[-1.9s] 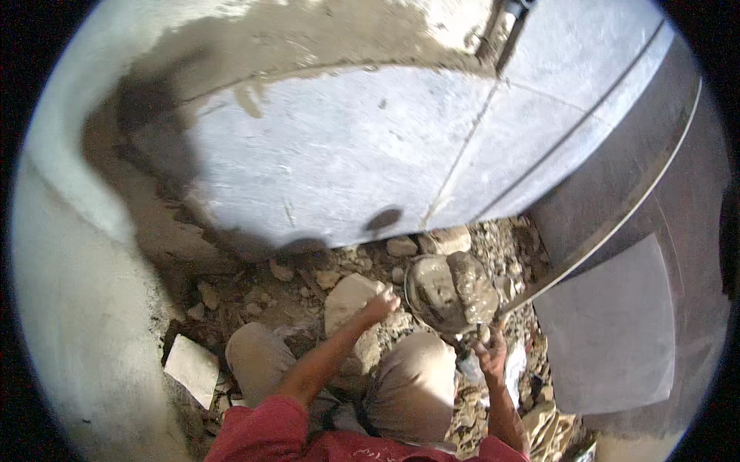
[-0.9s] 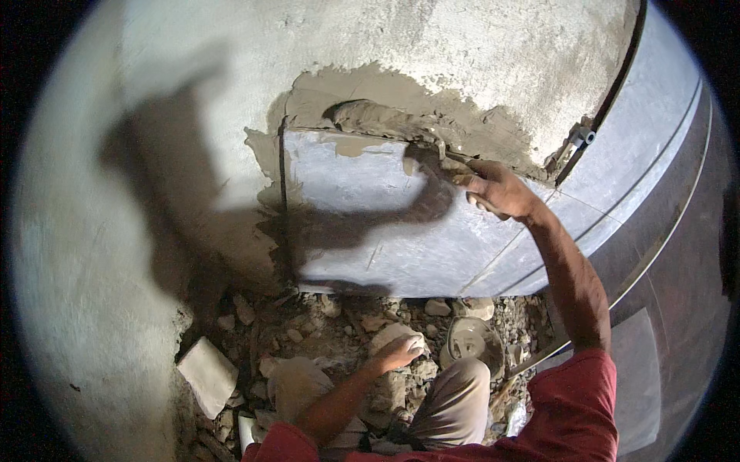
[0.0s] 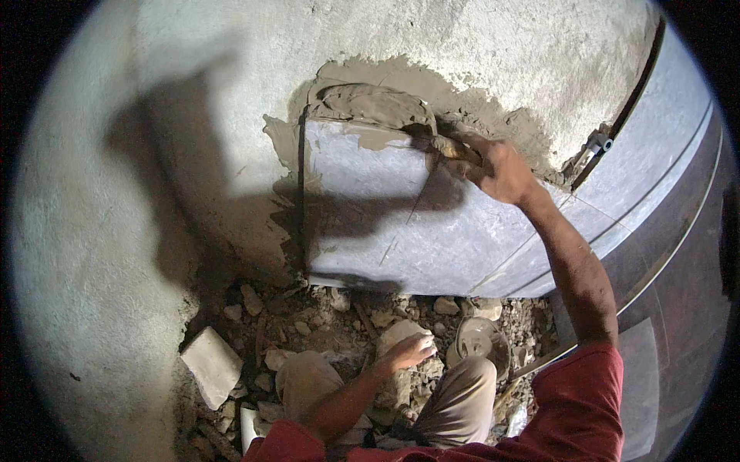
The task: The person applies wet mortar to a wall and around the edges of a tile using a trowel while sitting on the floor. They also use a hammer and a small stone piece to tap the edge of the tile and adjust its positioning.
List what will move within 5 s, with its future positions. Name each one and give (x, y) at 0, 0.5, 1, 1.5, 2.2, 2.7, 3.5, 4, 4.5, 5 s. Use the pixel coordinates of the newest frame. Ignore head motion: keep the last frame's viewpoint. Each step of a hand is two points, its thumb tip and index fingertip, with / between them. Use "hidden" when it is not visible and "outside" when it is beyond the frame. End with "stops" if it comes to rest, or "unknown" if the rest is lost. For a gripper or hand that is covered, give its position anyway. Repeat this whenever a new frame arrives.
mason's trowel with wooden handle: (395, 113) (441, 102) (483, 140) (480, 137) (542, 147) (558, 160) (585, 163) (526, 135) (507, 128) (504, 118)
right hand: (461, 167)/(461, 140) (487, 177)/(492, 151) (540, 179)/(538, 158) (536, 170)/(539, 145) (583, 183)/(586, 166) (601, 179)/(606, 170) (625, 189)/(630, 178) (579, 148)/(586, 143) (558, 141)/(564, 125) (562, 133)/(563, 113)

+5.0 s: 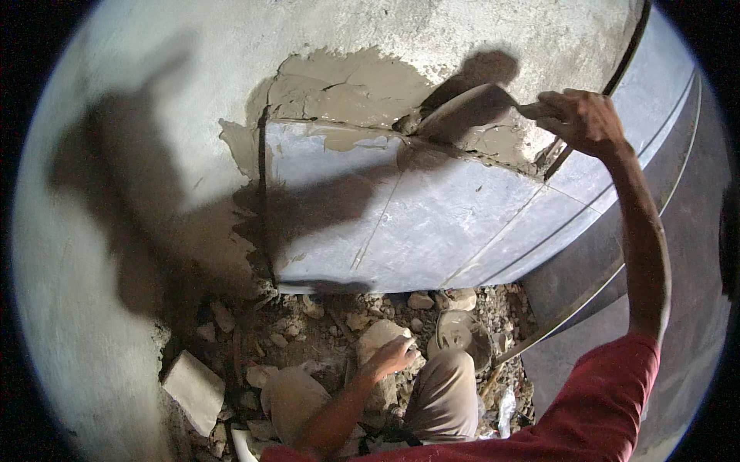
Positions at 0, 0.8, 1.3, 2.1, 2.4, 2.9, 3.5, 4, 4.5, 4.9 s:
mason's trowel with wooden handle: (476, 110) (456, 107) (502, 127) (476, 126) (506, 135) (515, 146) (351, 261) (431, 157) (471, 136) (528, 156)
left hand: (419, 353)/(413, 339) (418, 352)/(413, 341) (412, 355)/(409, 342) (414, 358)/(411, 343) (411, 358)/(406, 347) (411, 359)/(404, 350) (417, 361)/(414, 350) (410, 364)/(408, 351) (399, 363)/(400, 348) (402, 364)/(401, 350)
right hand: (539, 124)/(539, 103) (525, 127)/(527, 111) (562, 146)/(563, 130) (535, 162)/(537, 141) (560, 171)/(564, 148) (559, 184)/(566, 168) (393, 295)/(403, 279) (450, 218)/(471, 208) (522, 172)/(526, 161) (564, 200)/(570, 187)

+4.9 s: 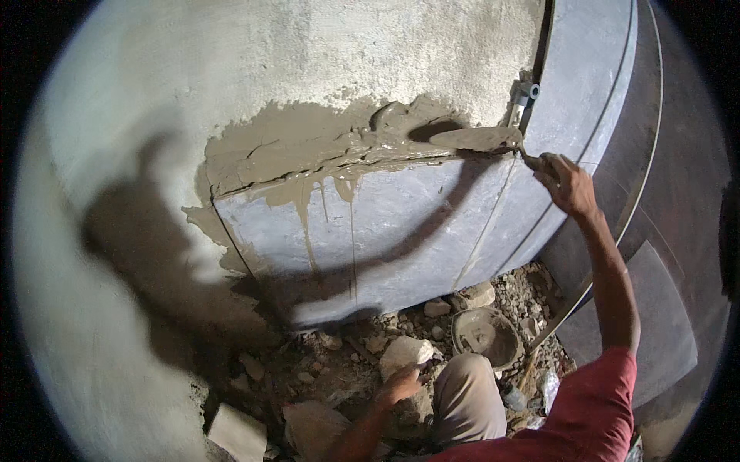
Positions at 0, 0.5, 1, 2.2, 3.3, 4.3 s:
mason's trowel with wooden handle: (486, 140) (419, 135) (461, 130) (481, 127) (464, 122) (510, 108)
left hand: (427, 376)/(425, 363) (426, 372)/(433, 358) (426, 360)/(427, 352) outside outside unknown
right hand: (538, 173)/(541, 156) (486, 142)/(484, 123) (528, 146)/(525, 131) (527, 123)/(529, 110) (511, 118)/(519, 106) (556, 90)/(553, 86)

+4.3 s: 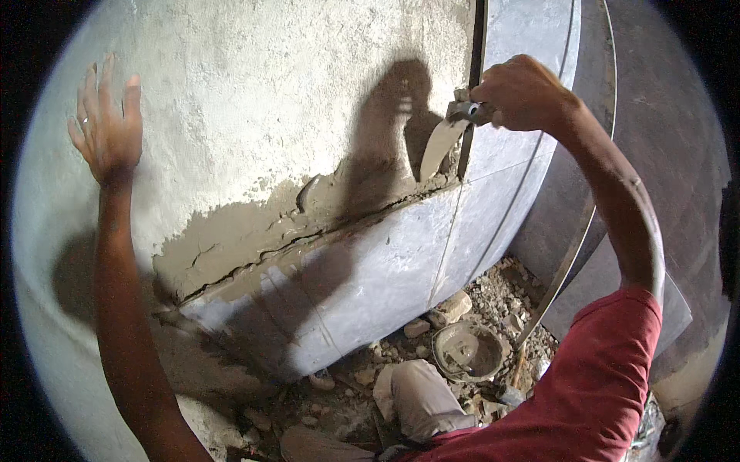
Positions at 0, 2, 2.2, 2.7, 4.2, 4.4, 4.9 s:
mason's trowel with wooden handle: (443, 141) (389, 169) (463, 144) (391, 202) (375, 256) (331, 278) (378, 258)
right hand: (494, 108)/(490, 104) (434, 215)/(444, 196) (473, 205)/(488, 189) (399, 257)/(390, 256) (392, 318)/(396, 297) (379, 324)/(375, 298) (388, 315)/(376, 304)

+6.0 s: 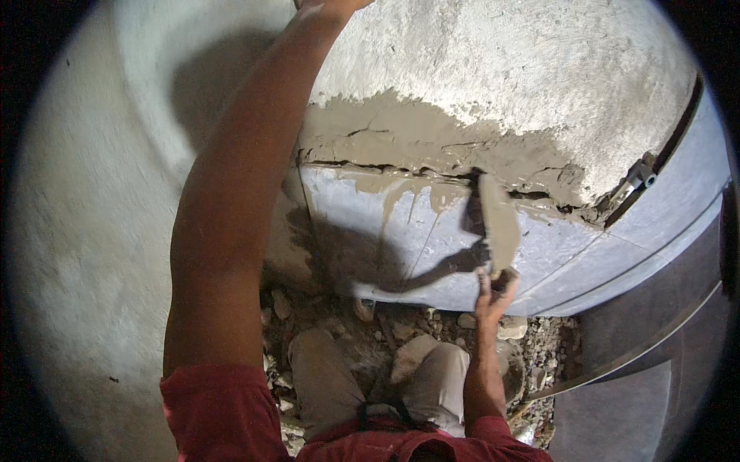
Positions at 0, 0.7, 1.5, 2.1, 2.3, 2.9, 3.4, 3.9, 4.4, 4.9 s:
mason's trowel with wooden handle: (499, 229) (390, 193) (545, 227) (577, 211) (591, 194) (379, 149) (416, 91) (364, 188) (425, 184) (382, 141)
right hand: (482, 271)/(497, 267) (421, 252)/(433, 231) (570, 270)/(581, 249) (596, 254)/(606, 234) (603, 249)/(615, 232) (439, 189)/(446, 164) (485, 166)/(492, 134) (407, 226)/(412, 204) (475, 243)/(470, 212) (404, 205)/(416, 191)

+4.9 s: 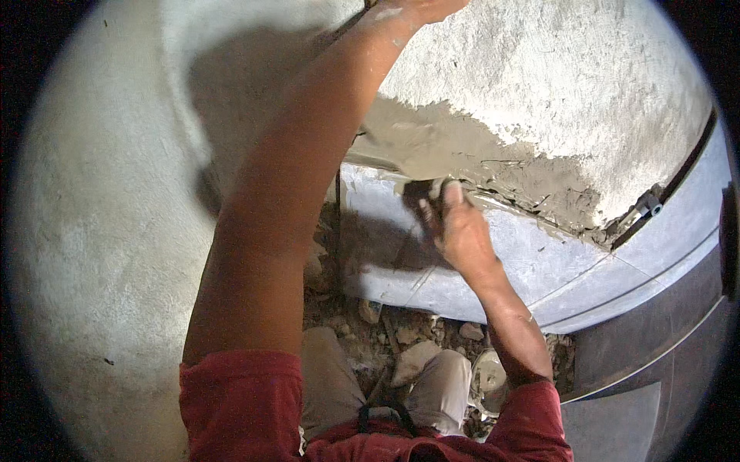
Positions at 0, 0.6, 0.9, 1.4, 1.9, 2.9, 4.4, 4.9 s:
mason's trowel with wooden handle: (416, 148) (399, 183) (436, 180) (446, 151) (434, 194) (397, 177) (457, 162) (462, 180)
right hand: (431, 212)/(444, 199) (449, 233)/(452, 219) (482, 242)/(486, 216) (482, 211)/(488, 196) (477, 240)/(477, 224) (445, 224)/(450, 216) (503, 241)/(505, 223) (492, 236)/(505, 219)

